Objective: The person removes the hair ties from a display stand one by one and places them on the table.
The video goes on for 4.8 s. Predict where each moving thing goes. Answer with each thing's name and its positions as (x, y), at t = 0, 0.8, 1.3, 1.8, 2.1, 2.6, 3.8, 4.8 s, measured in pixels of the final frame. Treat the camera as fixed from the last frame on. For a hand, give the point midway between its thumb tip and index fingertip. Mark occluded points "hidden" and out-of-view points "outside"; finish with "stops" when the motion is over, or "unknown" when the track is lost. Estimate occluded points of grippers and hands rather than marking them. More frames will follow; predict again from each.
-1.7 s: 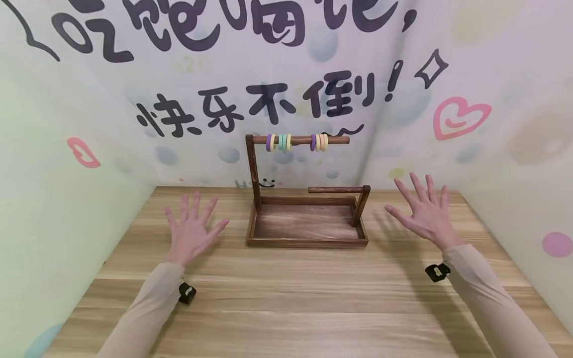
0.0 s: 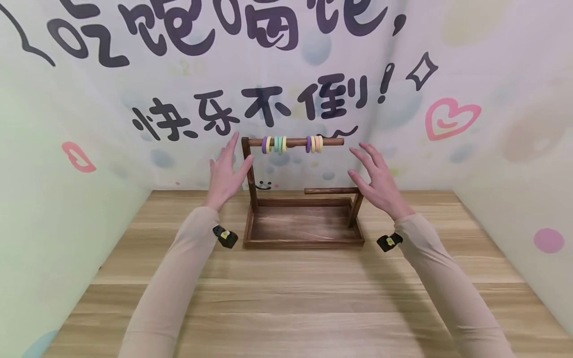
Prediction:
pale yellow hair tie: (321, 144) (321, 144) (321, 144) (321, 144) (321, 143) (321, 143) (336, 144) (353, 149)
right hand: (348, 160) (332, 144) (321, 143) (318, 143) (318, 142) (318, 142) (333, 140) (352, 145)

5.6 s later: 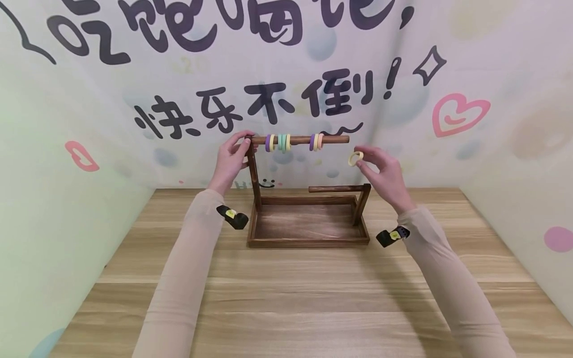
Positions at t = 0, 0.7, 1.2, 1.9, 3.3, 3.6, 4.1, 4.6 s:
pale yellow hair tie: (355, 158) (342, 174) (334, 183) (314, 201) (288, 225) (279, 230) (270, 240) (262, 255)
right hand: (355, 156) (343, 172) (334, 180) (314, 198) (288, 222) (279, 229) (270, 239) (262, 253)

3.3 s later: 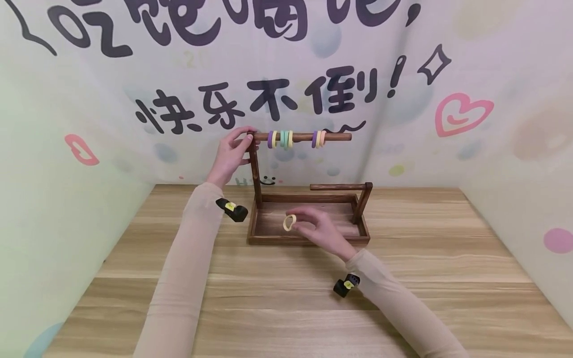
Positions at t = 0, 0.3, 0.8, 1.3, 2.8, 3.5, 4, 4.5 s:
pale yellow hair tie: (289, 223) (280, 228) (272, 238) (263, 252) (268, 256) stops
right hand: (289, 220) (280, 226) (271, 236) (262, 250) (271, 250) (279, 240) (289, 226) (301, 205)

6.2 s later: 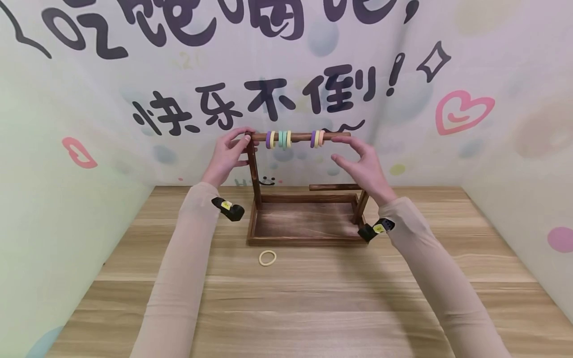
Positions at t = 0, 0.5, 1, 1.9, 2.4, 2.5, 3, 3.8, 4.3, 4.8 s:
pale pink hair tie: (321, 138) (321, 138) (321, 138) (321, 139) (327, 134) (329, 133) (333, 134) (347, 136) (355, 138) (357, 143)
right hand: (331, 147) (327, 137) (322, 134) (320, 136) (325, 133) (326, 132) (330, 130) (345, 133) (354, 135) (358, 141)

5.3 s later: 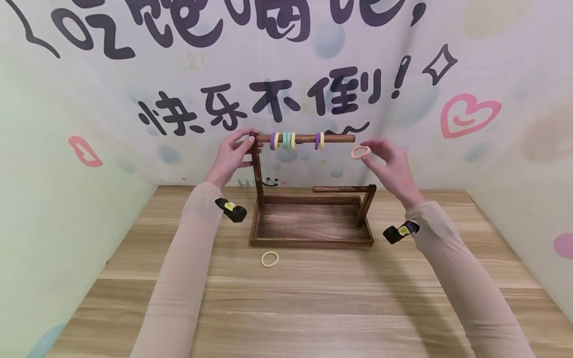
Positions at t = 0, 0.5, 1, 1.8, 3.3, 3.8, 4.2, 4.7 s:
pale pink hair tie: (360, 152) (353, 161) (345, 173) (327, 190) (304, 219) (297, 228) (292, 235) (290, 243)
right hand: (360, 150) (354, 160) (346, 172) (329, 190) (306, 218) (298, 228) (291, 234) (292, 243)

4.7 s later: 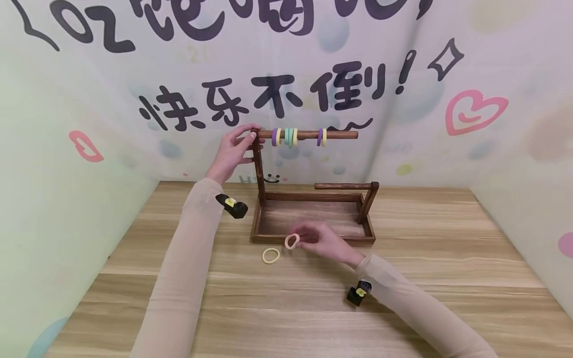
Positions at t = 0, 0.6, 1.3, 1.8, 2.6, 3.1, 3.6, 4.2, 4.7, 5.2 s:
pale pink hair tie: (292, 241) (289, 253) stops
right hand: (294, 240) (290, 252) (296, 245) (290, 257) (294, 244) (296, 229) (307, 199) (321, 170) (328, 152) (329, 140)

